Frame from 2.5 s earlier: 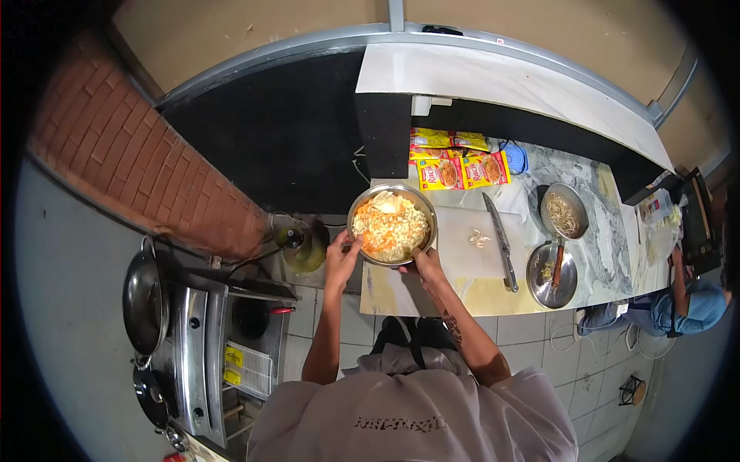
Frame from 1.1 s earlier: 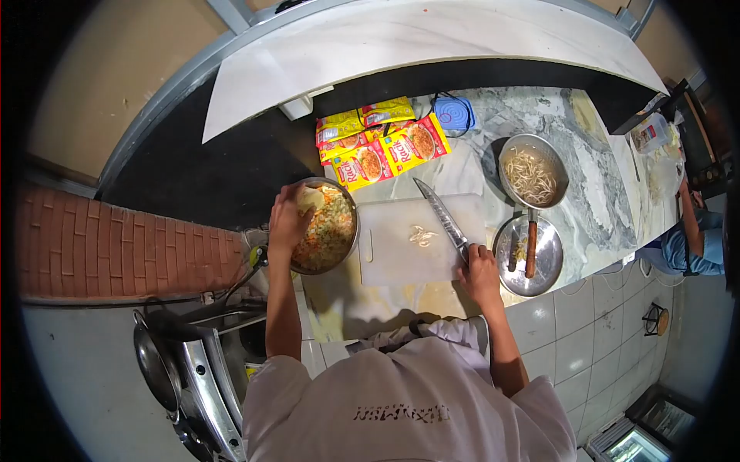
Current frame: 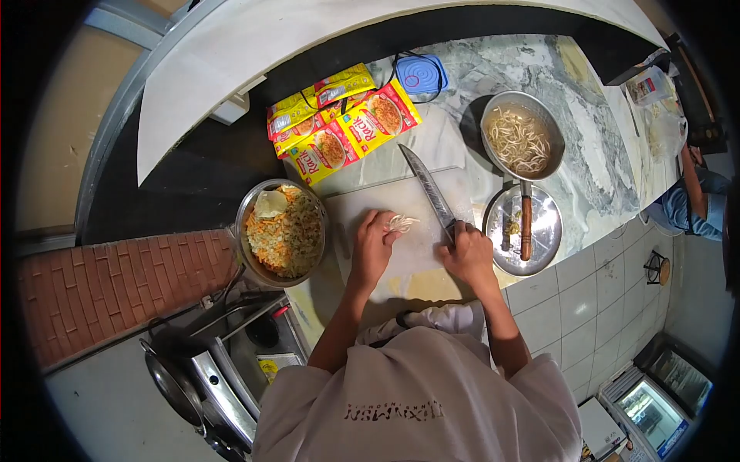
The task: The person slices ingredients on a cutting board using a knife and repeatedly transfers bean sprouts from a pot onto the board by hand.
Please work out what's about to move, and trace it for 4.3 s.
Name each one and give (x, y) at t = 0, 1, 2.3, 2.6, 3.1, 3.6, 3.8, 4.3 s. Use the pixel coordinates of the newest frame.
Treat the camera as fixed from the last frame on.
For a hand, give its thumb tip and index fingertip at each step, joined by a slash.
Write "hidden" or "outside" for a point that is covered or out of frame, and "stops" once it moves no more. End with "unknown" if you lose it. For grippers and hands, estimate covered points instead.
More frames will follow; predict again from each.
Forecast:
long kitchen knife: (436, 200) (438, 206) (558, 191) (550, 187) (546, 184) (536, 184) (482, 207) (466, 229)
pinch of bean sprouts: hidden hidden hidden hidden hidden (485, 141) (435, 202) (450, 217)
left hand: (397, 236)/(395, 216) (376, 250)/(373, 235) (507, 131)/(515, 122) (514, 144)/(518, 133) (519, 136)/(521, 134) (484, 146)/(483, 141) (432, 206)/(433, 201) (446, 222)/(446, 215)
right hand: (444, 248)/(459, 233) (454, 250)/(461, 243) (541, 224)/(532, 229) (539, 219)/(533, 227) (535, 218)/(530, 226) (530, 224)/(526, 222) (486, 250)/(489, 233) (471, 275)/(479, 232)

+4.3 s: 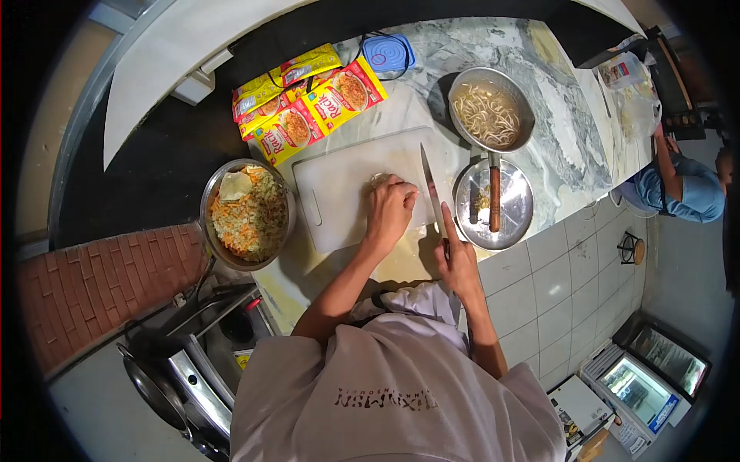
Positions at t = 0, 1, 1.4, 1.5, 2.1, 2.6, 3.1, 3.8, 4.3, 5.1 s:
long kitchen knife: (435, 202) (425, 197) (423, 196) (422, 195) (426, 195) (426, 199) (423, 199) (424, 199) (435, 196) (493, 196)
pinch of bean sprouts: (417, 192) (414, 191) (409, 192) (411, 191) (417, 194) (414, 198) (413, 199) (404, 196) (392, 196) hidden
left hand: (414, 196)/(414, 190) (410, 195)/(411, 189) (410, 199)/(408, 190) (409, 197)/(407, 187) (414, 200)/(413, 195) (412, 200)/(413, 193) (412, 199)/(413, 194) (397, 199)/(398, 193) (374, 219)/(374, 208) (432, 161)/(436, 152)
right hand: (443, 249)/(449, 204) (433, 245)/(437, 198) (433, 243)/(433, 198) (434, 243)/(433, 198) (443, 239)/(436, 199) (435, 242)/(435, 200) (427, 242)/(430, 203) (431, 243)/(432, 204) (441, 235)/(441, 200) (489, 232)/(503, 194)

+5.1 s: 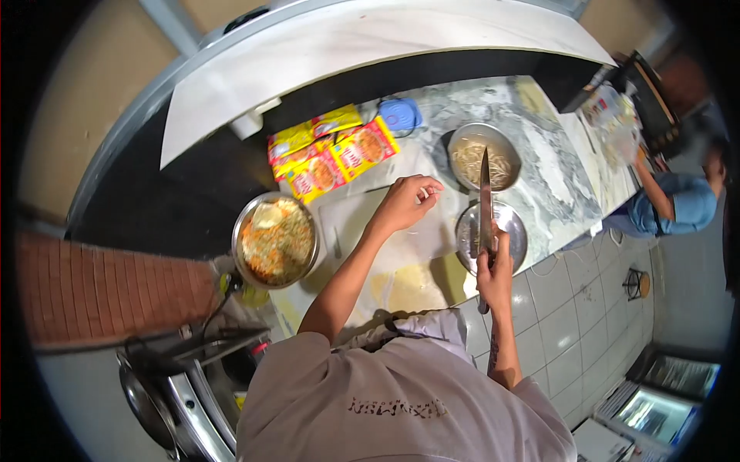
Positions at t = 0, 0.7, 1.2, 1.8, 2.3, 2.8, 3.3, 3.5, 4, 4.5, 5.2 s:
long kitchen knife: (486, 223) (497, 233) (498, 227) (497, 228) (498, 229) (496, 231) (468, 236) (443, 240) (439, 243) (434, 245) (432, 244)
pinch of bean sprouts: hidden hidden hidden hidden (483, 141) (488, 148) (456, 178) (417, 230) (422, 232) stops
left hand: (436, 198)/(439, 191) (466, 150)/(471, 149) (471, 155)/(472, 153) (476, 153)/(476, 147) (485, 144)/(482, 139) (488, 146)/(485, 141) (450, 179)/(450, 181) (416, 231)/(417, 231) (423, 235)/(421, 234) stops
right hand: (485, 254)/(494, 221) (490, 264)/(501, 241) (494, 255)/(506, 231) (490, 256)/(500, 233) (491, 257)/(502, 235) (491, 259)/(502, 237) (473, 261)/(479, 235) (451, 270)/(451, 244) (444, 281)/(447, 252) (442, 281)/(442, 253) (436, 285)/(439, 254)

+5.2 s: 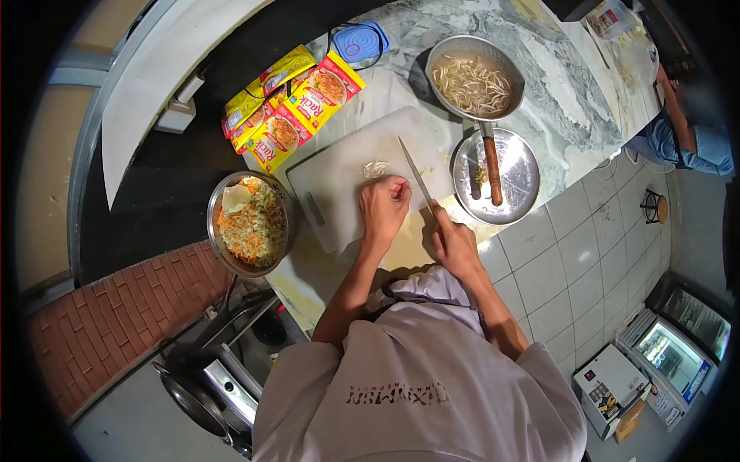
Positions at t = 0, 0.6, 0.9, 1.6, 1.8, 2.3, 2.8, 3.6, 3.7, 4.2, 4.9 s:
long kitchen knife: (423, 189) (427, 186) (425, 188) (421, 186) (420, 185) (433, 183) (438, 184) (455, 180) (463, 177) (511, 167) (509, 164)
left hand: (407, 184)/(404, 184) (406, 191)/(408, 181) (411, 186)/(410, 178) (408, 184)/(407, 179) (407, 184)/(407, 179) (394, 188)/(391, 178) (399, 187)/(400, 177) (357, 142)/(355, 135) (367, 124)/(366, 118) (461, 72)/(466, 68) (474, 61)/(469, 55)
right hand: (435, 237)/(434, 202) (443, 234)/(439, 201) (442, 235)/(437, 202) (437, 234)/(432, 200) (437, 233)/(431, 200) (447, 229)/(443, 197) (448, 232)/(448, 198) (462, 211)/(464, 184) (469, 209)/(473, 182) (508, 192)/(520, 168) (508, 192)/(516, 168)

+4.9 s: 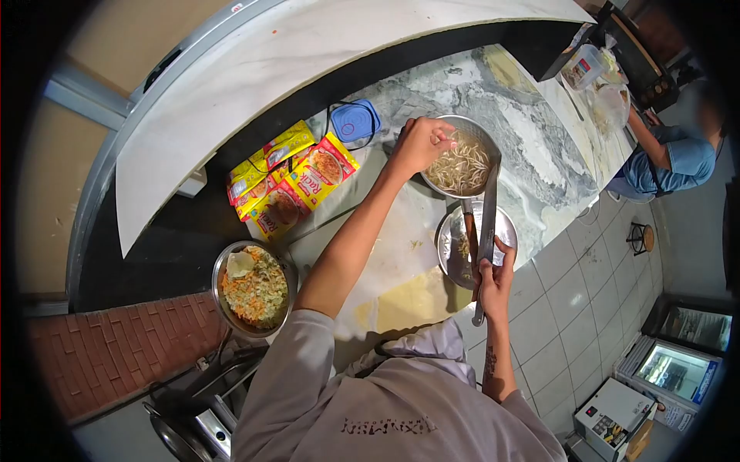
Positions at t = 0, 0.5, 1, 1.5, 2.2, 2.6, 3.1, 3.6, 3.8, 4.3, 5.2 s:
long kitchen knife: (487, 236) (489, 243) (417, 262) (408, 258) (408, 259) (410, 256) (407, 257) (405, 258) (405, 257) (414, 253) (414, 252)
pinch of bean sprouts: (447, 137) (457, 151) (396, 261) (399, 257) (396, 257) (396, 258) (395, 256) (395, 256) (395, 256) (370, 243) (364, 245)
left hand: (454, 145)/(451, 139) (460, 156)/(458, 147) (394, 265)/(393, 263) (396, 263)/(395, 261) (396, 262)/(393, 255) (392, 266)/(394, 258) (392, 260)/(390, 257) (392, 260)/(391, 255) (392, 260)/(390, 256) (373, 255)/(371, 252) (366, 250)/(359, 244)
right hand: (486, 260)/(493, 239) (485, 270)/(494, 247) (432, 295)/(427, 270) (423, 298)/(418, 269) (423, 297)/(417, 267) (421, 292)/(418, 263) (418, 293)/(416, 265) (418, 295)/(414, 265) (419, 294)/(414, 265) (425, 289)/(422, 260) (426, 284)/(424, 257)

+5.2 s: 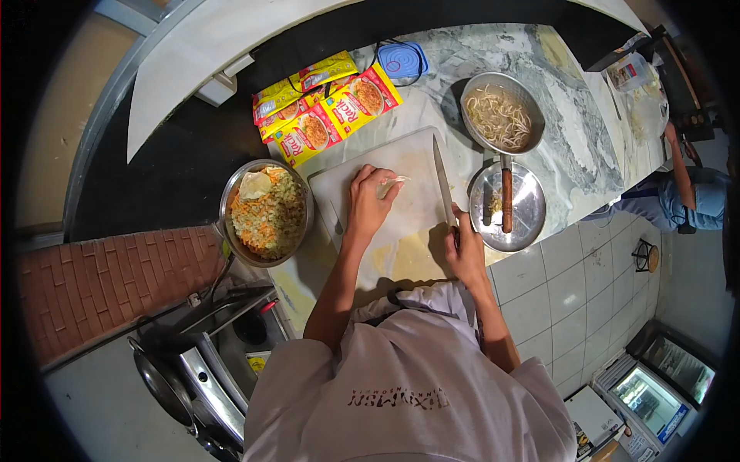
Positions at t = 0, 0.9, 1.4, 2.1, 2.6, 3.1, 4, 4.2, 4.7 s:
long kitchen knife: (446, 198) (489, 192) (515, 186) (519, 187) (517, 185) (514, 189) (441, 202) (438, 202) (435, 199)
pinch of bean sprouts: hidden hidden hidden (495, 98) (489, 109) (490, 106) (426, 197) stops
left hand: (397, 187)/(392, 178) (442, 148)/(444, 131) (477, 92)/(482, 97) (493, 101)/(496, 93) (494, 107)/(493, 103) (490, 111)/(486, 105) (424, 201)/(424, 196) stops
right hand: (453, 234)/(456, 205) (484, 221)/(494, 203) (509, 214)/(522, 195) (513, 215)/(522, 195) (509, 212)/(522, 193) (506, 216)/(519, 197) (451, 246)/(451, 213) (448, 247)/(448, 213) (443, 246)/(444, 211)

